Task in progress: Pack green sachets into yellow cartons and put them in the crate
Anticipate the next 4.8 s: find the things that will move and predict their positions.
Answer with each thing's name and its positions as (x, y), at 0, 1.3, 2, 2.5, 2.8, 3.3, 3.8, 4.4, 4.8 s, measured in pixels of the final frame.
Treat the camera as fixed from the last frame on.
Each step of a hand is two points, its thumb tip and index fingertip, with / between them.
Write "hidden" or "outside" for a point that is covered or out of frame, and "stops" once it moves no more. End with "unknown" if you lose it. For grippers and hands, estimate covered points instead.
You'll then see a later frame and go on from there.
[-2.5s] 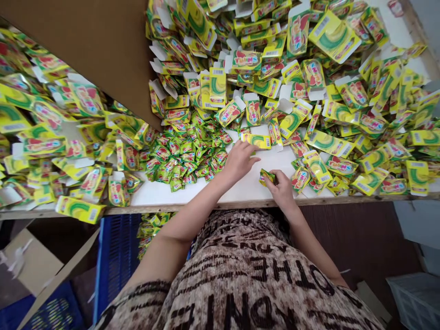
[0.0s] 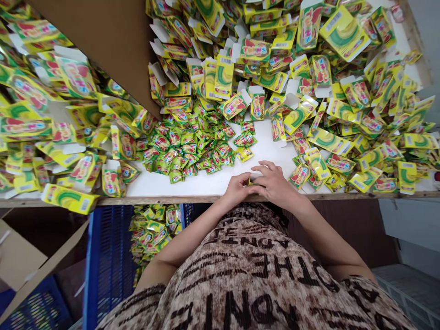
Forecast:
small stack of green sachets: (245, 154) (245, 154) (245, 154) (243, 152) (242, 154) (261, 167) (275, 157) (259, 157) (254, 165)
yellow carton: (234, 105) (234, 105) (234, 105) (234, 105) (234, 105) (234, 105) (240, 111) (250, 165) (252, 178)
left hand: (261, 188)/(257, 185) (254, 175)/(255, 170) (259, 186)/(265, 177) unknown
right hand: (251, 188)/(252, 188) (257, 176)/(257, 172) (255, 150)/(255, 146) (244, 154)/(250, 146) (242, 159)/(247, 154) (257, 170)/(260, 172) (270, 158)/(273, 161) (258, 157)/(267, 164) (255, 164)/(253, 164)

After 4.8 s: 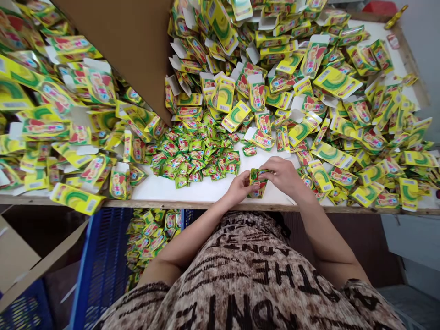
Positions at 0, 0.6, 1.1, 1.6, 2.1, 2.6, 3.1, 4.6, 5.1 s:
left hand: (263, 187)/(257, 181) (263, 193)/(258, 187) (257, 186)/(259, 186) (255, 180)/(256, 176) (257, 189)/(256, 186) (259, 195)/(261, 186) (259, 188)/(255, 177) unknown
right hand: (260, 174)/(259, 174) (258, 191)/(257, 187) (263, 186)/(262, 182) (260, 182)/(259, 178) (261, 188)/(261, 183) (264, 191)/(261, 188) unknown

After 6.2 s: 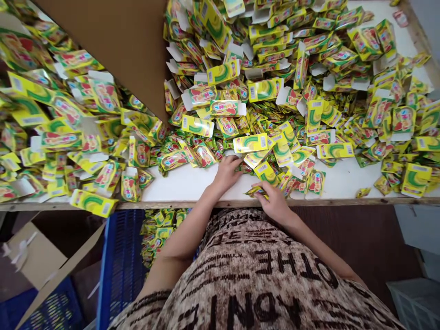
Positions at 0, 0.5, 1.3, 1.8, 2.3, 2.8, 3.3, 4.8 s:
small stack of green sachets: (256, 191) (251, 171) (253, 180) (258, 189) (263, 186) (275, 179) (291, 171) hidden
yellow carton: (258, 156) (258, 156) (258, 156) (258, 156) (258, 157) (254, 187) (254, 180) (257, 191)
left hand: (241, 170)/(243, 161) (236, 174)/(236, 171) (249, 182)/(247, 176) (251, 186)/(251, 183) (250, 157)/(242, 152) (249, 192)/(246, 178) (254, 186)/(252, 182) (253, 188)/(259, 182)
right hand: (262, 188)/(260, 184) (251, 176)/(256, 170) (250, 186)/(255, 178) (256, 189)/(262, 193) (262, 185)/(268, 190) (256, 188)/(256, 187) (280, 174)/(282, 172) (259, 189)/(257, 186)

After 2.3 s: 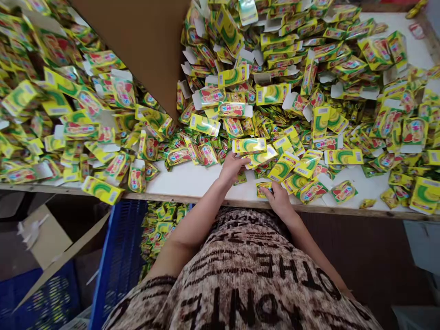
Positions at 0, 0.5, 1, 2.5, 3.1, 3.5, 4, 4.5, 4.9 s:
small stack of green sachets: (263, 188) (276, 182) (292, 175) hidden hidden hidden hidden hidden hidden
yellow carton: (260, 158) (253, 185) (255, 180) (256, 191) (260, 190) (256, 192) (251, 189) hidden hidden
small stack of green sachets: hidden hidden hidden hidden hidden hidden hidden (271, 141) (253, 183)
left hand: (253, 158)/(245, 153) (249, 191)/(247, 179) (255, 187)/(253, 183) (253, 188)/(260, 184) (253, 181)/(253, 175) (252, 187)/(255, 181) (253, 193)/(256, 186) (158, 216)/(155, 214) (250, 180)/(251, 174)
right hand: (263, 187)/(268, 192) (257, 189)/(257, 188) (281, 177)/(283, 175) (259, 189)/(257, 187) (255, 181)/(254, 179) (256, 186)/(255, 182) (262, 167)/(260, 167) (267, 145)/(272, 136) (258, 181)/(262, 182)

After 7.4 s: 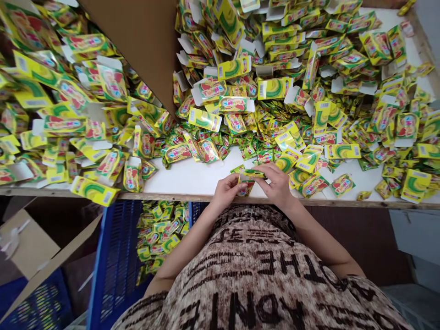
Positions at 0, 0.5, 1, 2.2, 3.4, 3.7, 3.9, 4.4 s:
yellow carton: (245, 185) (247, 187) (244, 188) (241, 183) (242, 186) (241, 187) (232, 189) hidden
small stack of green sachets: hidden hidden hidden hidden (280, 130) (279, 147) (252, 170) (241, 174)
left hand: (249, 185)/(249, 178) (249, 190)/(250, 182) (240, 183)/(246, 183) (243, 175)/(243, 172) (244, 190)/(247, 174) (247, 193)/(253, 184) (232, 189)/(234, 179) (172, 188)/(170, 185)
right hand: (257, 178)/(253, 170) (251, 185)/(246, 179) (255, 182)/(252, 176) (243, 174)/(245, 173) (276, 129)/(283, 126) (270, 152)/(274, 148) (249, 173)/(251, 166) (240, 174)/(241, 168)

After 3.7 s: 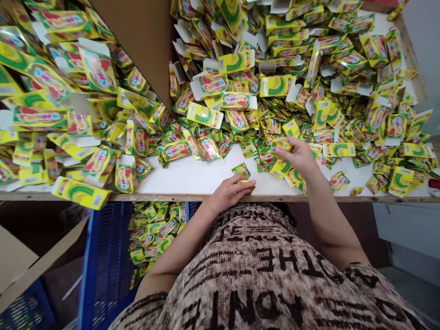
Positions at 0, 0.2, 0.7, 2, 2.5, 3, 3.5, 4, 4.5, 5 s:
yellow carton: (245, 186) (237, 188) hidden hidden hidden hidden hidden hidden hidden hidden
small stack of green sachets: (282, 145) (254, 169) (241, 172) (248, 170) hidden hidden hidden hidden hidden hidden
yellow carton: (191, 144) (191, 144) (191, 144) (248, 181) (247, 186) (247, 182) (245, 185) (248, 186) hidden hidden
yellow carton: (208, 148) (208, 148) (208, 148) (208, 148) (208, 148) (208, 148) (208, 148) (208, 148) (208, 148) (226, 163)
small stack of green sachets: hidden hidden hidden hidden hidden hidden hidden (273, 126) (274, 147) (268, 156)
left hand: (251, 192)/(257, 183) (237, 188)/(238, 178) (171, 189)/(168, 185) (251, 182)/(249, 177) (246, 177)/(251, 178) (246, 172)/(245, 167) (247, 180)/(247, 176) (252, 185)/(256, 177) (152, 215)/(152, 212) (219, 163)/(231, 158)
right hand: (273, 151)/(276, 146) (251, 172)/(253, 165) (240, 173)/(241, 167) (250, 170)/(247, 171) (254, 178)/(252, 178) (248, 173)/(247, 171) (252, 179)/(247, 177) (271, 128)/(273, 122) (272, 146)/(282, 143) (265, 154)/(274, 158)

